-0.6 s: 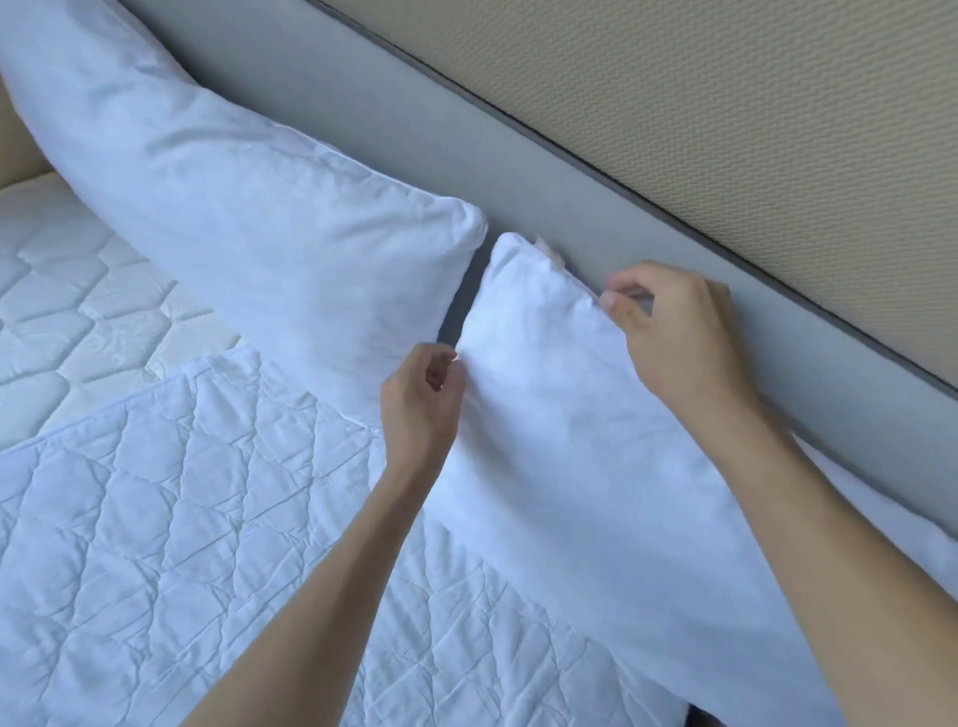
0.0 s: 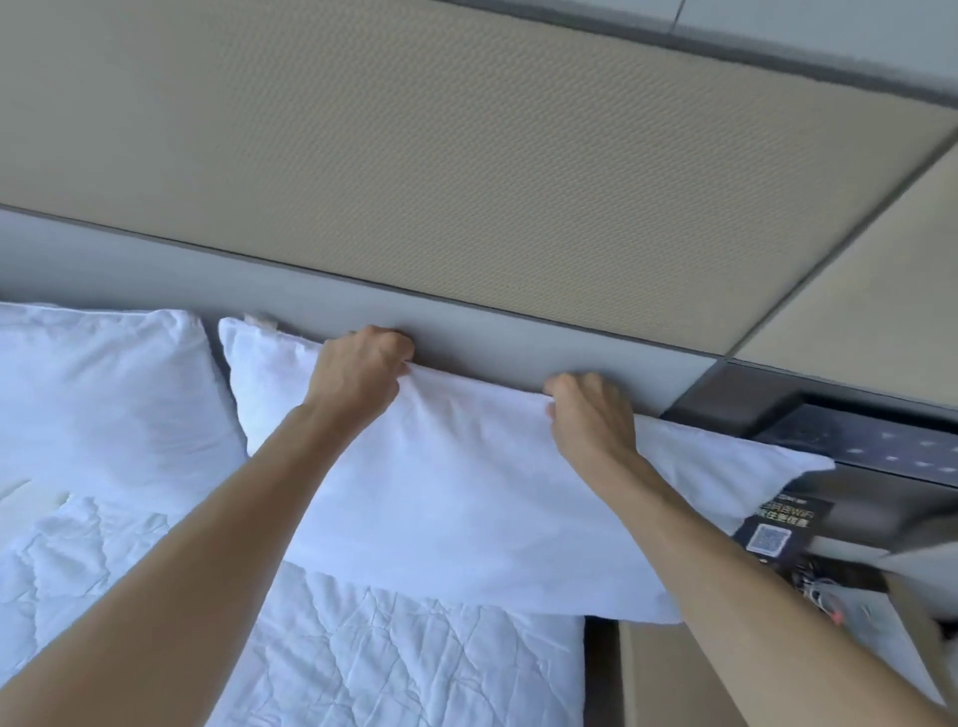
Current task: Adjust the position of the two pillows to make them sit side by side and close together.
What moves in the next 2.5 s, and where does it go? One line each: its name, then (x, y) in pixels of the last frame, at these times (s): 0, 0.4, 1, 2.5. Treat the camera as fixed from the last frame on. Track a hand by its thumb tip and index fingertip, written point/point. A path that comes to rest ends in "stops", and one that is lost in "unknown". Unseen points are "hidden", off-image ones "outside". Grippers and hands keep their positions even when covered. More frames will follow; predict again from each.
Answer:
white pillow: (486, 487) (500, 481) (500, 476) (600, 492)
left hand: (392, 364)/(388, 371) (390, 364)/(390, 366) (658, 440)/(642, 431) (666, 427)/(670, 433)
right hand: (572, 407)/(571, 411) (768, 468)/(762, 467) (844, 473)/(839, 456) (868, 472)/(868, 486)

